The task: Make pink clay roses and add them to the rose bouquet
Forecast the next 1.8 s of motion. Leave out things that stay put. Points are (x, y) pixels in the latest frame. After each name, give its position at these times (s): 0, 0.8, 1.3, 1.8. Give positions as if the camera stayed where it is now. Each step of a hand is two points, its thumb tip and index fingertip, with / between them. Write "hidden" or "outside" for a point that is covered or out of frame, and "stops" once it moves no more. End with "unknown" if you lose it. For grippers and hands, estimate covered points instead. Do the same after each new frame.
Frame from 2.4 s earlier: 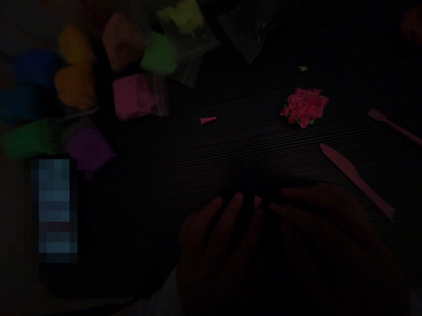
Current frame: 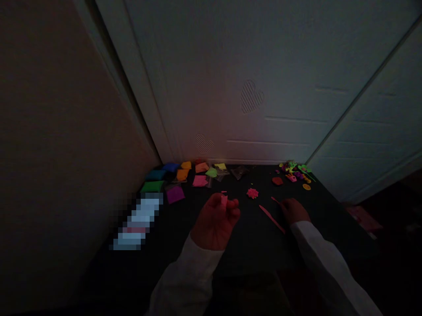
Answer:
small pink clay rose: (224, 200) (233, 149) (237, 151) (241, 155)
thin pink sculpting tool: (281, 205) (294, 164) (274, 174) hidden
left hand: (225, 206)/(221, 200) (239, 160)/(232, 152) (233, 160)/(236, 143) (234, 163)/(242, 150)
right hand: (280, 203)/(280, 205) (286, 160)/(273, 144) (270, 153)/(263, 166) unknown

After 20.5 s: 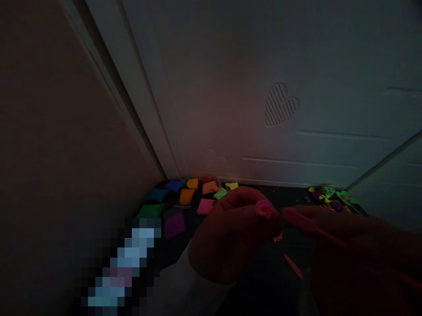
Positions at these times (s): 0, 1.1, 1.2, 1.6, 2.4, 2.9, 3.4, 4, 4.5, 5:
small pink clay rose: (264, 209) (245, 184) (245, 185) (247, 194) (259, 203) (262, 205) (256, 198) (252, 186) (266, 212) (277, 233)
thin pink sculpting tool: (346, 248) (360, 240) (360, 241) (356, 239) (340, 255) (322, 251) (306, 248) hidden (370, 225) (366, 221)
left hand: (261, 209)/(263, 205) (244, 193)/(242, 185) (245, 194)/(242, 186) (245, 198)/(241, 191) (257, 205)/(254, 202) (260, 203)/(257, 201) (256, 199)/(249, 193) (245, 192)/(243, 186) (264, 210)/(248, 201) (276, 236)/(260, 214)
right hand: (351, 275)/(335, 254) (349, 245)/(345, 228) (349, 245)/(348, 227) (348, 250)/(353, 232) unknown

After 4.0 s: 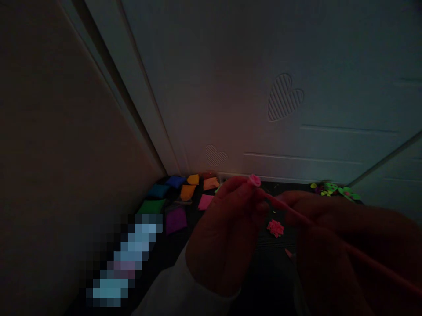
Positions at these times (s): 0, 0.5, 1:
small pink clay rose: (255, 181) (270, 208) (283, 230)
left hand: (247, 187)/(245, 181) (269, 206)/(252, 196) (281, 232)/(265, 210)

